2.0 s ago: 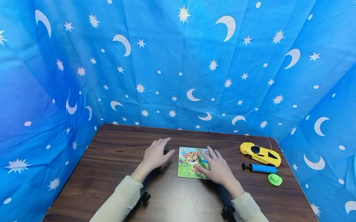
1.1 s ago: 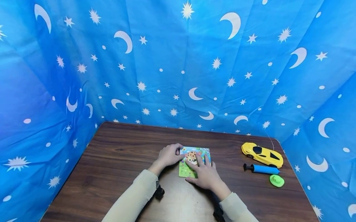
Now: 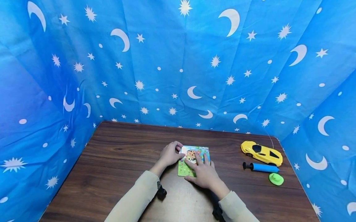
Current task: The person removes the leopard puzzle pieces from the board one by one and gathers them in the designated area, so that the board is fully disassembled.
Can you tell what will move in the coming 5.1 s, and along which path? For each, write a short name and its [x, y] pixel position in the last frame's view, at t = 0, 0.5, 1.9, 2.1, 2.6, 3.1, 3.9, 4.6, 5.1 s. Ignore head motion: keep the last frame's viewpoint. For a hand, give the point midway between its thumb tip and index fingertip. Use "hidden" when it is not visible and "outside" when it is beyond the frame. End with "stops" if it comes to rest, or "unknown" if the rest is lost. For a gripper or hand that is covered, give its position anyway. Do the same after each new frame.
light blue corner puzzle piece: [185, 150] [186, 150] [149, 147] stops
left hand: [186, 150] [186, 148] [149, 144] [148, 145] [147, 145] [157, 144] [182, 149] [191, 154] [192, 154]

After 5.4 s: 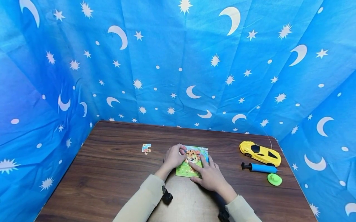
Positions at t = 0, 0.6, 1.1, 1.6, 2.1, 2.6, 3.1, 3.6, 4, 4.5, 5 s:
leopard forehead edge puzzle piece: [192, 150] [193, 150] [193, 151] [189, 150] [173, 148] [160, 147] stops
left hand: [189, 153] [190, 151] [191, 151] [187, 149] [170, 147] [159, 147] [158, 147] [158, 147] [164, 146] [178, 149] [193, 153]

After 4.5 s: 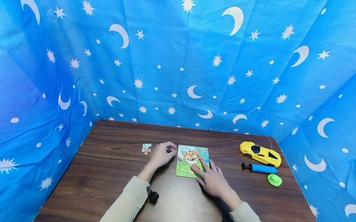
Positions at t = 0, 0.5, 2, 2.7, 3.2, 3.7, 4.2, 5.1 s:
green and blue corner puzzle piece: [203, 152] [203, 152] [203, 152] [204, 153] [204, 152] [200, 150] [185, 145] [173, 149]
left hand: [179, 149] [194, 153] [202, 155] [202, 155] [202, 154] [199, 151] [184, 147] [173, 149]

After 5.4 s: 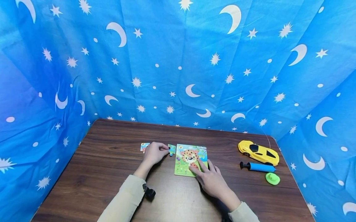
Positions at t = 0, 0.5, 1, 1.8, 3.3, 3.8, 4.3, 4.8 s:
left hand: [172, 149] [172, 148] [173, 151] [183, 158] [183, 158] [183, 157] [183, 154] [183, 154]

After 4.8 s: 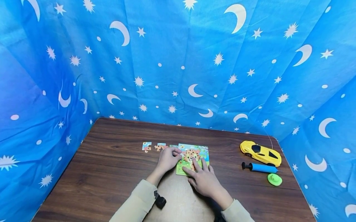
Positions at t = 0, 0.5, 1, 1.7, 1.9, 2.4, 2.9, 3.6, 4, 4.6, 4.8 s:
green leopard cheek edge puzzle piece: [185, 157] [184, 155] [168, 154] [145, 159] stops
left hand: [185, 154] [183, 151] [166, 150] [144, 154] [144, 154] [143, 153] [149, 151] [172, 153] [187, 156] [192, 158] [192, 158]

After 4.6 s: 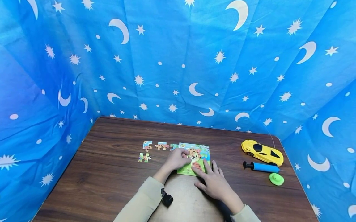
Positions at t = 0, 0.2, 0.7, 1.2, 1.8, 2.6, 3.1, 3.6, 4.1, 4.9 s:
leopard face center puzzle piece: [194, 158] [194, 158] [194, 157] [194, 156] [195, 156] [195, 155] [182, 156] [162, 157] stops
left hand: [192, 157] [193, 157] [193, 158] [194, 158] [194, 157] [195, 156] [182, 154] [161, 153] [160, 155] [163, 153]

